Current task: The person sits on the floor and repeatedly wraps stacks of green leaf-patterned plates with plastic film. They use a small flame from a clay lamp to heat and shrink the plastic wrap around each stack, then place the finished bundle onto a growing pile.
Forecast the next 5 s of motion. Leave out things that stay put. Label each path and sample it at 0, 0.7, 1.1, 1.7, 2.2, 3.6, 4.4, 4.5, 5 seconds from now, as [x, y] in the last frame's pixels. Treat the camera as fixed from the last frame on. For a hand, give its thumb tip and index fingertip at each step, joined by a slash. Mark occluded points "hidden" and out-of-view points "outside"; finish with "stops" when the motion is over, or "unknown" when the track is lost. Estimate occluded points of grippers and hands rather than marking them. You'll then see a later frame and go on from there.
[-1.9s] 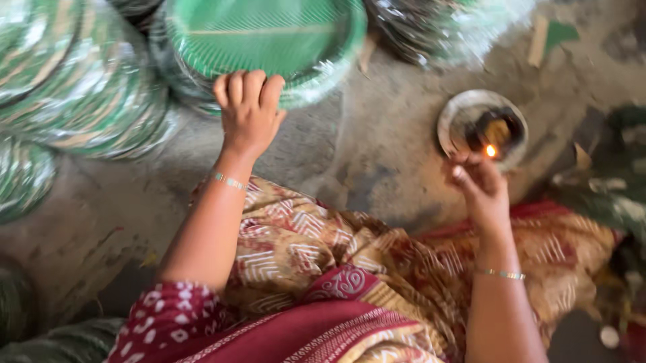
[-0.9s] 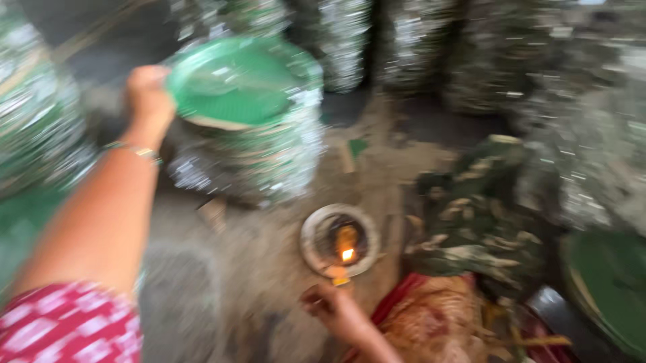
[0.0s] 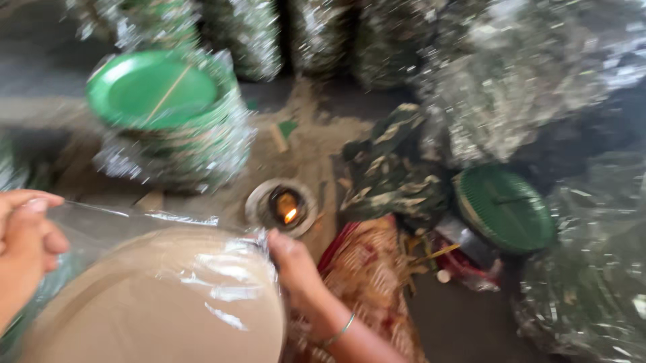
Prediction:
plastic-wrapped stack of green plates: [161, 318] [200, 268] [196, 270] [204, 273] [214, 177] [219, 296] [244, 285] [242, 286] [205, 294]
left hand: [41, 208]/[55, 207] [138, 317]/[95, 313] [164, 323]/[155, 340] [148, 338]/[149, 339] [78, 276]/[79, 269] [176, 243]/[177, 242] [182, 298]/[177, 293] [190, 303]/[174, 296] [164, 320]/[128, 280]
right hand: [272, 231]/[252, 238] [275, 294]/[282, 285] [245, 297]/[256, 291] [280, 281]/[282, 282] [255, 239]/[256, 253] [257, 271]/[253, 255] [295, 233]/[293, 235] [292, 235]/[292, 238] [270, 261]/[271, 245]

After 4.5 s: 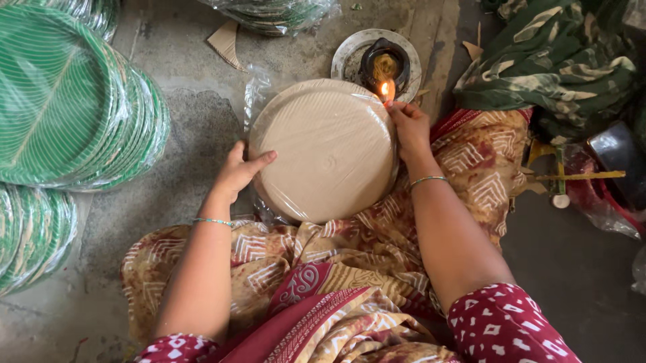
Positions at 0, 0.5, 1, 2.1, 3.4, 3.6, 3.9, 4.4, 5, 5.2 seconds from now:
plastic-wrapped stack of green plates: [323, 150] [290, 154] [273, 126] [270, 45] [295, 164] [288, 173] [304, 189] [319, 158] [300, 153] [149, 105]
left hand: [274, 157]/[256, 146] [256, 171]/[217, 121] [237, 183]/[217, 160] [161, 99]/[162, 91] [221, 90]/[227, 92] [251, 103]/[261, 99] [308, 101]/[300, 106] [240, 133]/[247, 133] [259, 175]/[218, 121] [172, 158]/[160, 156]
right hand: [390, 104]/[388, 108] [372, 132]/[375, 113] [345, 157]/[347, 151] [385, 104]/[381, 111] [358, 140]/[361, 122] [334, 135]/[332, 121] [319, 123]/[324, 118] [383, 97]/[378, 104] [386, 123]/[381, 105] [366, 125]/[363, 100]

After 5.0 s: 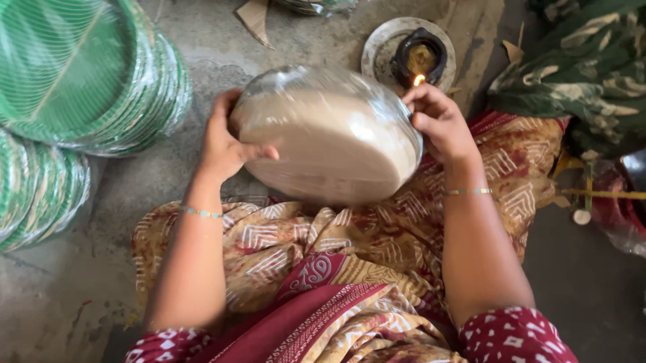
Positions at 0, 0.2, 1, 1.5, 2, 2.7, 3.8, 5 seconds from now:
plastic-wrapped stack of green plates: [326, 136] [186, 67] [12, 31] stops
plastic-wrapped stack of green plates: hidden hidden outside outside [391, 151] [294, 96] [345, 225] [332, 136]
left hand: [278, 154]/[243, 96] [195, 126]/[185, 123] [232, 109]/[224, 76] [242, 84]/[224, 54] [256, 133]/[257, 111] [234, 143]/[207, 141] [161, 171]/[129, 174] [299, 61]/[297, 62]
right hand: [412, 117]/[409, 99] [393, 117]/[392, 90] outside outside outside [383, 145]/[393, 131] [449, 129]/[436, 109] [402, 96]/[415, 95]

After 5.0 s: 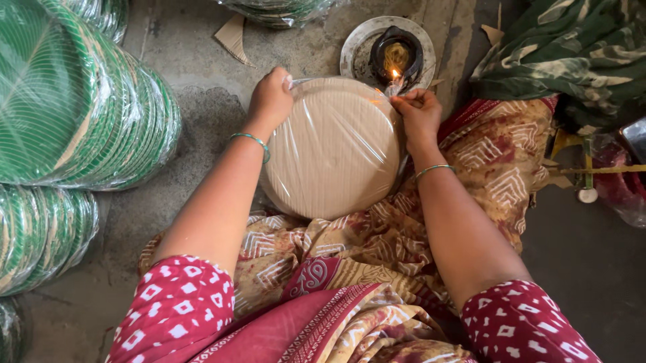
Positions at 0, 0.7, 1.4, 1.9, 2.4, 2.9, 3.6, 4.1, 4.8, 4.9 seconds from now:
plastic-wrapped stack of green plates: [331, 147] [325, 178] [331, 137] [315, 145] [282, 116] [296, 115] [293, 13] [329, 137] [311, 153] [309, 154]
left hand: [289, 78]/[287, 80] [295, 116]/[293, 115] [280, 154]/[255, 137] [266, 144]/[248, 129] [292, 193]/[272, 156] [264, 191]/[259, 193] [169, 112]/[164, 101] [254, 87]/[253, 84] [240, 82]/[237, 82] [248, 83]/[249, 84]
right hand: [396, 99]/[408, 96] [326, 126]/[324, 120] [399, 88]/[396, 90] [385, 103]/[385, 105] [368, 118]/[365, 99] [361, 156]/[365, 156] [374, 103]/[373, 110] [397, 90]/[393, 87] [371, 131]/[370, 109] [363, 132]/[357, 113]

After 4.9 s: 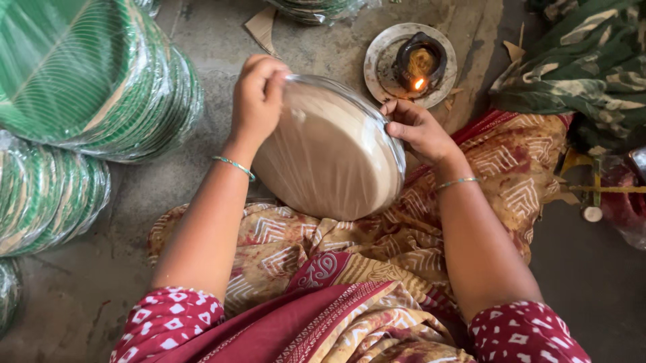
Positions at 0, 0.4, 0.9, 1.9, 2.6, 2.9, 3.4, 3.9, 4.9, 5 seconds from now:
plastic-wrapped stack of green plates: [325, 148] [343, 169] [347, 146] [36, 54] [31, 39] stops
plastic-wrapped stack of green plates: hidden hidden hidden hidden hidden hidden [279, 100] [295, 86] [320, 111] [319, 113]
left hand: [281, 70]/[282, 71] [346, 76]/[342, 80] [298, 149]/[281, 146] [127, 102]/[98, 71] unknown
right hand: [384, 129]/[379, 111] [372, 111]/[373, 106] [413, 104]/[411, 104] [384, 138]/[381, 129] [377, 123]/[376, 118] [405, 88]/[417, 54] [414, 85]/[416, 84] [381, 141]/[387, 130] [366, 143]/[362, 154] [365, 144]/[360, 154]

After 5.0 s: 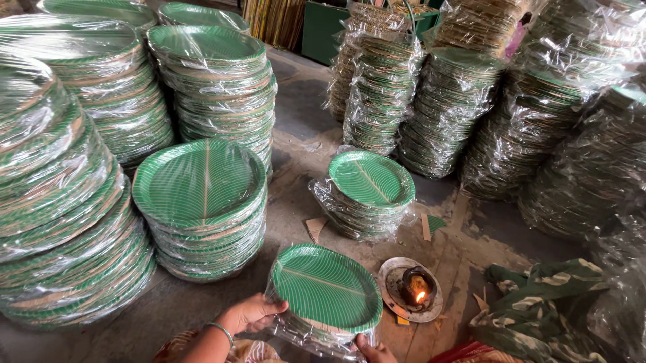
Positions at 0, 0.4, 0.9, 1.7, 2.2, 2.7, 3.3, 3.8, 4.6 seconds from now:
plastic-wrapped stack of green plates: [326, 290] [323, 289] [324, 292] [324, 290] [306, 285] [327, 299] [330, 281] [284, 318] [327, 320]
left hand: [284, 304]/[272, 313] [284, 308]/[274, 321] [284, 311]/[267, 316] [274, 335]/[256, 310] [276, 305]/[246, 276] [288, 318]/[273, 325] [289, 303]/[288, 311] [235, 211]/[230, 209] [302, 252]/[303, 249]
right hand: [356, 330]/[349, 339] [355, 336]/[352, 349] [349, 341]/[351, 361] outside [349, 328]/[373, 313] [353, 345]/[348, 346] [369, 325]/[365, 330] [400, 259]/[396, 245] [381, 296]/[391, 301]

